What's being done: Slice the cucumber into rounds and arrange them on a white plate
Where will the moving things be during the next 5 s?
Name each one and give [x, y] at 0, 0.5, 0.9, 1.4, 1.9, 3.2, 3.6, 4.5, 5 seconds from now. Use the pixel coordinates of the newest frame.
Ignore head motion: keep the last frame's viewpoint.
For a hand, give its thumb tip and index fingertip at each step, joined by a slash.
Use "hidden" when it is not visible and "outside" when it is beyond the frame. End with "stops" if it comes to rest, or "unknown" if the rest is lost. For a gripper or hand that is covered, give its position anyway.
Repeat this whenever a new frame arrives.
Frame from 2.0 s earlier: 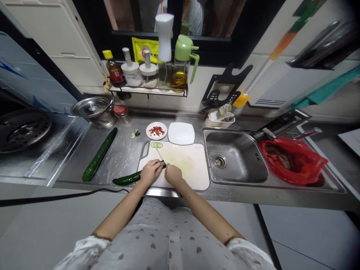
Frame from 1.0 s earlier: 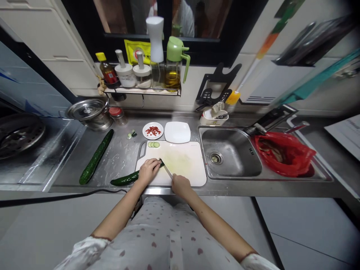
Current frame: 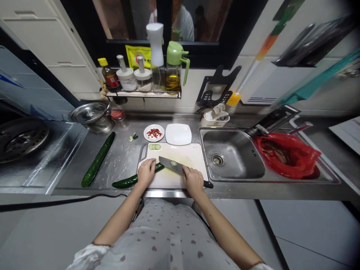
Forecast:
kitchen knife with black handle: [183, 170] [184, 170] [185, 169] [194, 171] [194, 171] [172, 170] [170, 170] [172, 174] [167, 169]
thin round cucumber slice: [173, 163] [169, 162] [171, 158] [161, 148] stops
left hand: [154, 162]/[156, 160] [171, 164]/[171, 158] [169, 158]/[170, 158] [158, 149]/[158, 147] [156, 147]/[158, 145] [160, 166]/[163, 164] stops
right hand: [186, 174]/[184, 168] [184, 173]/[182, 164] [187, 174]/[187, 165] [197, 176]/[196, 168] [198, 177]/[197, 168] [174, 172]/[174, 172] [172, 173]/[172, 173] [176, 179]/[175, 180] [171, 174]/[169, 173]

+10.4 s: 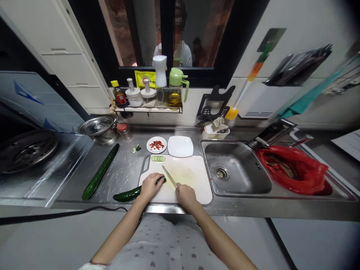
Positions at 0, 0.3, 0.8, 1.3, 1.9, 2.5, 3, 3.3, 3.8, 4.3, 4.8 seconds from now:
kitchen knife with black handle: [175, 184] [181, 182] [183, 179] [183, 181] [196, 181] [197, 181] [197, 181] [196, 181] [188, 178] [182, 182] [174, 184]
thin round cucumber slice: hidden [174, 174] [172, 170] [172, 172] [164, 161] stops
left hand: [162, 179]/[164, 176] [160, 176]/[161, 174] [170, 171]/[169, 165] [174, 175]/[173, 170] [162, 160]/[161, 159] [161, 158]/[162, 157] [162, 157]/[162, 158] [155, 153]/[155, 153] [156, 169]/[157, 169] [160, 177]/[161, 176] [162, 180]/[164, 177]
right hand: [179, 188]/[178, 189] [185, 184]/[182, 183] [182, 184]/[182, 174] [183, 186]/[183, 176] [199, 187]/[199, 180] [199, 186]/[199, 179] [199, 187]/[199, 180] [197, 185]/[197, 179] [189, 181]/[188, 178] [183, 183]/[183, 182] [176, 186]/[176, 187]

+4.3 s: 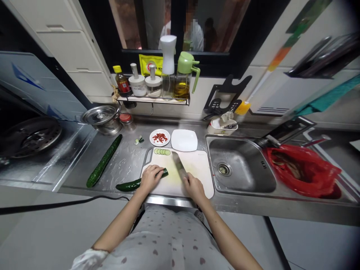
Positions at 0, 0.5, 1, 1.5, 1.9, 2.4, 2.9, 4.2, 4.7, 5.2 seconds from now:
kitchen knife with black handle: [184, 176] [176, 178] [174, 178] [174, 180] [176, 185] [175, 183] [171, 177] [170, 174] [168, 173] [171, 179]
right hand: [185, 178]/[185, 177] [179, 181]/[178, 181] [177, 182]/[176, 182] [177, 185]/[176, 185] [181, 191]/[179, 191] [179, 188]/[177, 188] [174, 182]/[172, 181] [173, 181]/[170, 179] [171, 179]/[169, 177] [176, 187]/[173, 185]

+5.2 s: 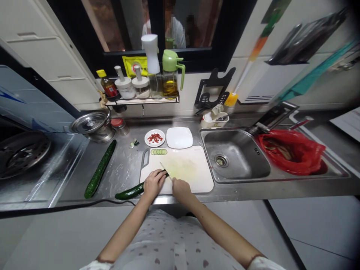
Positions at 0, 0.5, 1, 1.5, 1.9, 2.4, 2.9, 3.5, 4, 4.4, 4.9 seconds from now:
kitchen knife with black handle: [171, 178] [168, 174] [166, 171] [171, 177] [173, 179] [169, 174] [176, 174] [182, 175] [187, 178] [197, 176] [200, 176]
thin round cucumber slice: hidden hidden hidden hidden hidden hidden [171, 169] [174, 169] [180, 171] [172, 158] [166, 153]
left hand: [164, 176]/[166, 172] [164, 175]/[166, 172] [164, 176]/[166, 172] [164, 175]/[166, 172] [164, 175]/[166, 172] [164, 175]/[166, 172] [164, 175]/[165, 171] [164, 172]/[162, 168] [180, 171]/[180, 168] [169, 159]/[168, 158] [163, 154]/[163, 151]
right hand: [176, 184]/[174, 184] [173, 181]/[170, 179] [169, 176]/[167, 174] [176, 185]/[173, 183] [179, 187]/[176, 186] [173, 179]/[170, 177] [179, 176]/[179, 176] [183, 179]/[181, 170] [188, 181]/[186, 172] [199, 181]/[198, 172] [203, 182]/[201, 174]

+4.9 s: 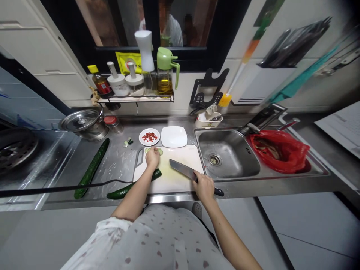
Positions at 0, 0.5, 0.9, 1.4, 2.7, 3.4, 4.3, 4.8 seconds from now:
kitchen knife with black handle: [193, 175] [193, 174] [192, 174] [187, 173] [174, 175] [168, 173] [167, 172] [168, 175]
left hand: [157, 153]/[157, 150] [158, 151]/[159, 150] [160, 152]/[160, 151] [162, 163]/[162, 162] [155, 174]/[158, 165] [156, 172]/[160, 166] stops
right hand: [195, 180]/[195, 172] [196, 180]/[195, 172] [195, 179]/[194, 171] [190, 178]/[188, 172] [176, 176]/[176, 178] [172, 177]/[171, 177] [171, 176]/[169, 176] [173, 180]/[171, 180]

